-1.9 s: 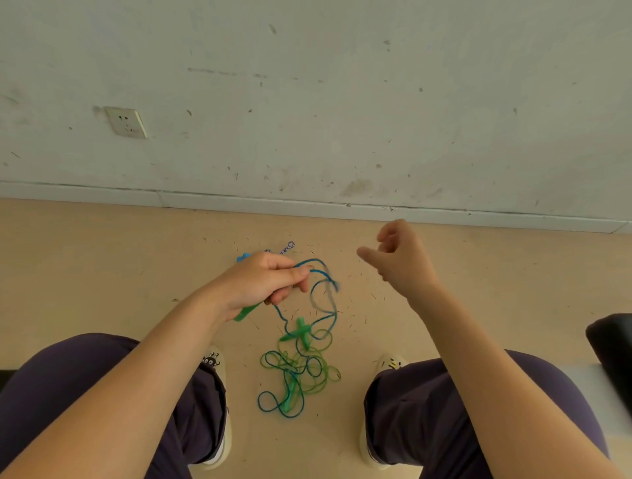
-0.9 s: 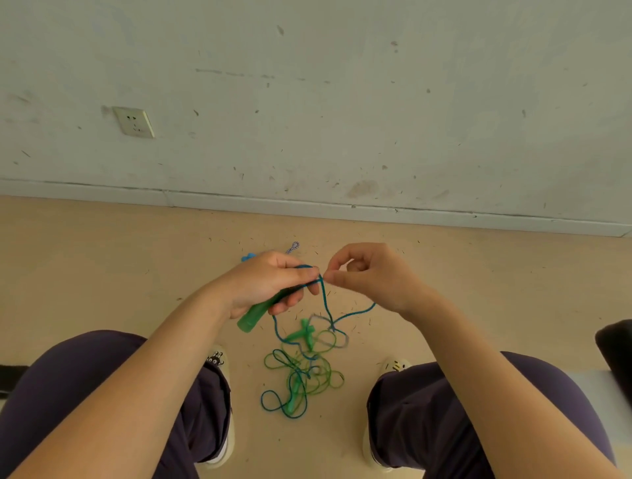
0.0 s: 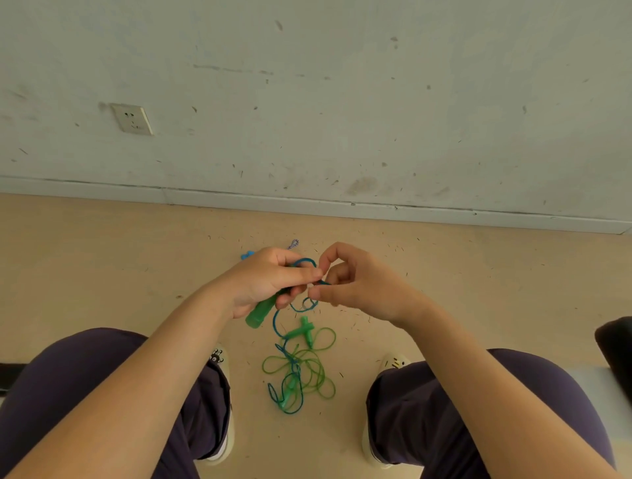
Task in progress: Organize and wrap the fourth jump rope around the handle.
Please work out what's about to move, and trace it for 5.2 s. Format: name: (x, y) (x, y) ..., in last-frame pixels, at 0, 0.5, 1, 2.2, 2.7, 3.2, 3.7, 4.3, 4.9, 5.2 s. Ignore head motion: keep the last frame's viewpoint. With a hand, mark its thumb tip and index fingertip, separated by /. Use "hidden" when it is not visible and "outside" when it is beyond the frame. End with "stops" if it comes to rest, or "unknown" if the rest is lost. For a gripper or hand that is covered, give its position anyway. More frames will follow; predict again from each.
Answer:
blue jump rope with green handles: (276, 295) (277, 299) (267, 285) (276, 289) (273, 287) (272, 282) (280, 294) (279, 290) stops
left hand: (323, 273)/(316, 282) (320, 275)/(313, 288) (300, 262)/(300, 279) (318, 269)/(313, 288) (315, 264)/(314, 278) (302, 257)/(305, 270) (323, 270)/(319, 279) (319, 266)/(320, 281) stops
right hand: (310, 294)/(321, 278) (312, 288)/(316, 273) (343, 253)/(345, 252) (319, 278)/(331, 273) (315, 275)/(319, 261) (346, 245)/(355, 244) (321, 281)/(333, 276) (326, 269)/(333, 267) (342, 254)/(349, 252) (329, 272)/(331, 259)

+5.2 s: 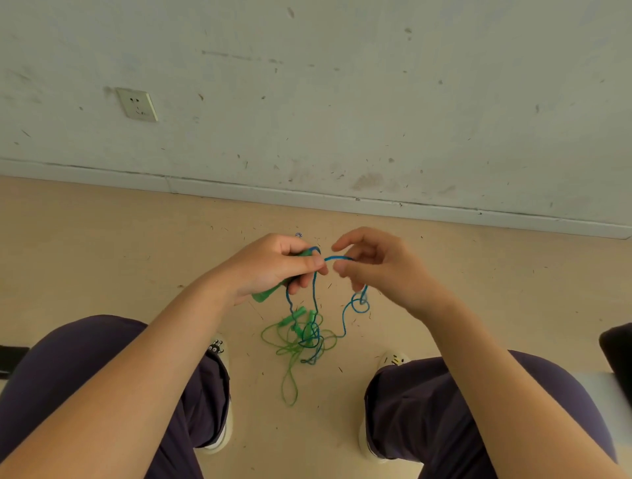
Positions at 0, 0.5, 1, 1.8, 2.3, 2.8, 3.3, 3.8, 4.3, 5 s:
blue jump rope with green handles: (282, 281) (281, 280) (283, 281) (277, 278) (288, 278) (299, 291) (311, 274) (316, 260) (304, 233) (313, 229)
left hand: (323, 259)/(323, 274) (322, 256)/(324, 271) (322, 256)/(321, 274) (313, 250)/(319, 266) (314, 252)/(320, 264) (326, 282)/(335, 274) (324, 287)/(324, 290) (325, 270)/(322, 281) (309, 237)/(311, 236) (312, 235)/(325, 247)
right hand: (336, 267)/(339, 254) (340, 260)/(342, 247) (335, 263)/(340, 251) (362, 236)/(363, 231) (360, 237)/(358, 233) (342, 253)/(340, 246) (340, 256)/(343, 254) (355, 237)/(354, 240) (337, 265)/(344, 266) (368, 227)/(372, 226)

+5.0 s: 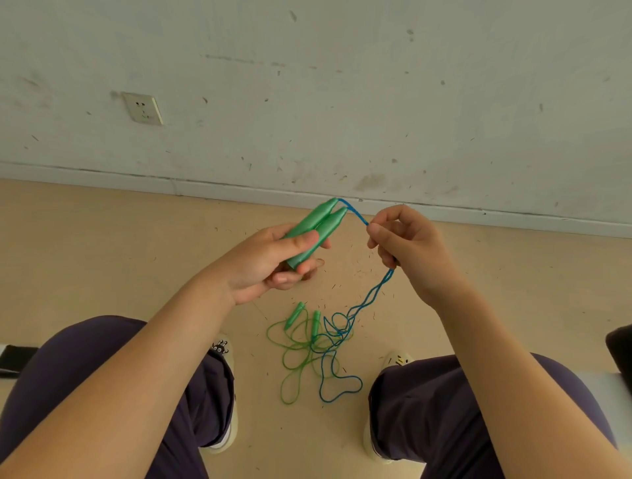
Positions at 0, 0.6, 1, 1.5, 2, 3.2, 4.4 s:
blue jump rope with green handles: (316, 229) (316, 261) (319, 278) (343, 290) (329, 260) (337, 279) (309, 229)
left hand: (315, 236)/(328, 247) (321, 281)/(317, 280) (349, 290)/(342, 290) (346, 281)/(342, 298) (331, 251)/(328, 253) (326, 279)/(334, 289) (304, 227)/(300, 233)
right hand: (370, 227)/(374, 226) (338, 266)/(328, 269) (333, 274)/(328, 268) (338, 266)/(332, 258) (338, 259)/(335, 241) (342, 249)/(352, 278) (322, 266)/(332, 281)

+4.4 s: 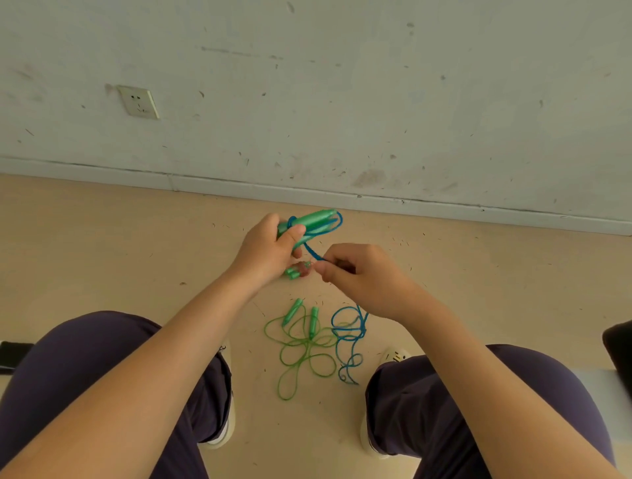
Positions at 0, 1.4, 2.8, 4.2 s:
blue jump rope with green handles: (306, 225) (330, 284) (338, 290) (331, 240)
left hand: (301, 223)/(297, 229) (327, 276)/(326, 276) (330, 283)/(337, 287) (318, 239)/(332, 242)
right hand: (319, 263)/(329, 278) (338, 283)/(345, 280) (337, 266)/(336, 265) (332, 256)/(328, 242)

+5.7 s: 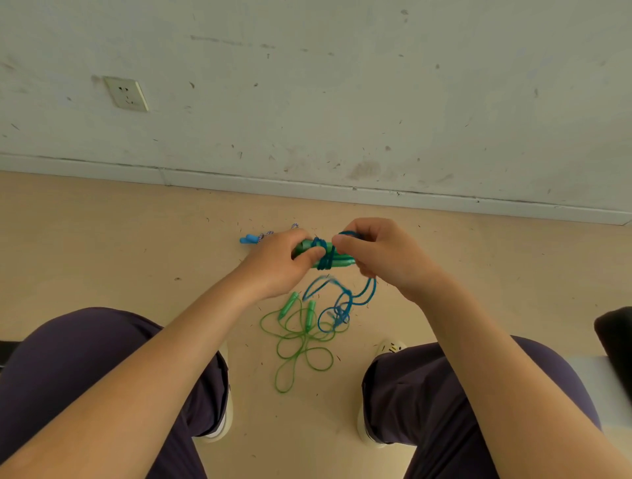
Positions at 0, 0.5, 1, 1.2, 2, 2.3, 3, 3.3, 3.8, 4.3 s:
blue jump rope with green handles: (325, 255) (333, 271) (329, 262) (326, 250) (317, 219) (311, 222) (326, 265) (327, 264) (321, 247) (323, 221)
left hand: (320, 248)/(311, 258) (326, 261)/(320, 270) (320, 253)/(319, 264) (318, 240)/(320, 251) (302, 212)/(305, 222) (303, 216)/(299, 229) (319, 252)/(315, 263) (323, 252)/(319, 261) (315, 237)/(318, 249) (308, 214)/(314, 227)
right hand: (335, 238)/(341, 253) (330, 247)/(343, 237) (329, 239)/(333, 246) (329, 236)/(335, 236) (328, 233)/(321, 246) (323, 239)/(323, 260) (330, 258)/(349, 245) (326, 256)/(342, 248) (328, 250)/(334, 236) (331, 220)/(326, 218)

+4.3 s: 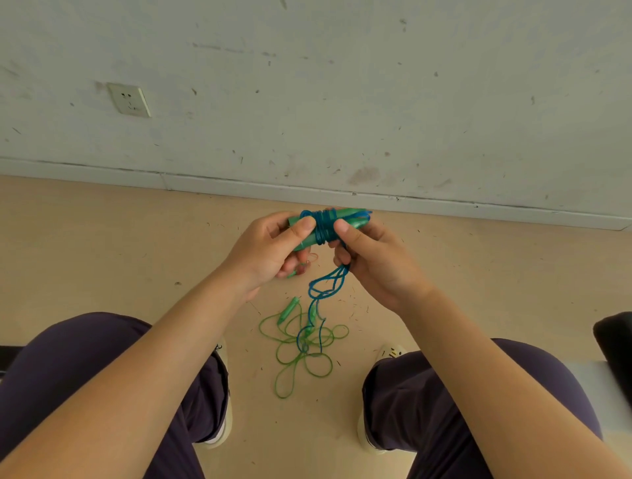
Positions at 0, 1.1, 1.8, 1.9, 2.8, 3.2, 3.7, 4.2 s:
blue jump rope with green handles: (324, 226) (325, 221) (329, 240) (325, 250) (305, 230) (303, 239) (309, 245) (311, 267)
left hand: (309, 219)/(315, 232) (309, 220)/(312, 219) (326, 251)/(326, 259) (325, 269)/(327, 268) (320, 229)/(319, 233) (317, 238)/(315, 234) (312, 250)/(314, 234) (324, 284)/(332, 266)
right hand: (332, 226)/(327, 224) (345, 209)/(333, 247) (348, 218)/(347, 254) (340, 225)/(342, 259) (329, 248)/(332, 269) (321, 268)/(327, 274) (331, 257)/(331, 266) (327, 273)/(340, 263)

